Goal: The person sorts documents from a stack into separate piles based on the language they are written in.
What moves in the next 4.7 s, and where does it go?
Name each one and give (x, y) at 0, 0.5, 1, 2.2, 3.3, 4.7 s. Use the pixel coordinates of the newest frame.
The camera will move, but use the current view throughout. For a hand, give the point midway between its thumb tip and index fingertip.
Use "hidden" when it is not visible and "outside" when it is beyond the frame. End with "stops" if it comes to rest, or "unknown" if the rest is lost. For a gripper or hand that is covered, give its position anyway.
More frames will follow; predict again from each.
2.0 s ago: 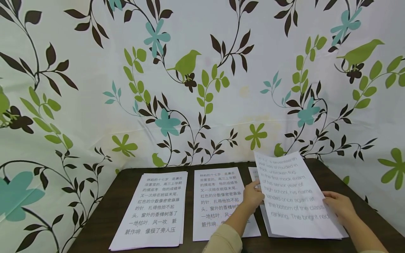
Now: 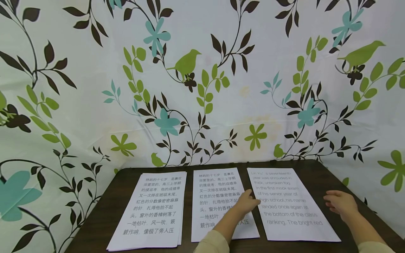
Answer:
white sheet with Chinese text: (221, 200) (221, 200) (221, 200) (221, 200) (222, 202) (215, 188)
left hand: (257, 199) (240, 190) (223, 184) (189, 195) (192, 194) (185, 193)
right hand: (330, 198) (317, 183) (283, 174) (247, 194) (247, 194) (241, 191)

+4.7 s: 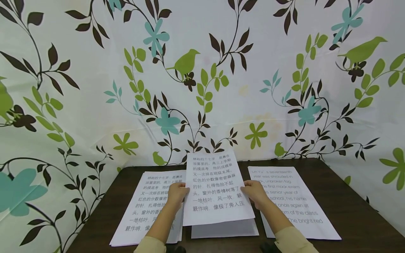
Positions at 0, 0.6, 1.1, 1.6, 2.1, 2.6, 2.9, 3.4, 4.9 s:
white sheet with Chinese text: (215, 186) (195, 179) (179, 179) (161, 185) (155, 193) (156, 199) (156, 202) stops
left hand: (185, 190) (166, 182) (147, 183) (128, 189) (124, 198) (125, 202) (125, 205) (122, 204) (153, 190)
right hand: (240, 189) (222, 181) (204, 182) (188, 191) (178, 200) (178, 206) (177, 209) (177, 210) (215, 193)

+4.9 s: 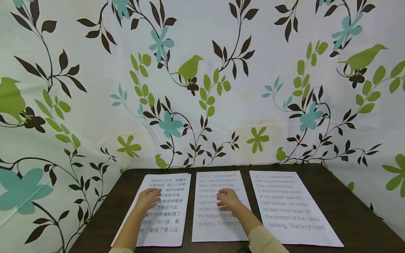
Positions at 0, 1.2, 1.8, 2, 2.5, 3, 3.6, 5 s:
white sheet with English text: (222, 204) (222, 204) (222, 204) (222, 204) (221, 207) (221, 209) (229, 201) (281, 190)
left hand: (155, 192) (188, 194) (192, 199) (192, 199) (195, 209) (195, 211) (203, 205) (253, 194)
right hand: (217, 196) (251, 198) (251, 202) (250, 202) (246, 205) (246, 209) (257, 201) (313, 190)

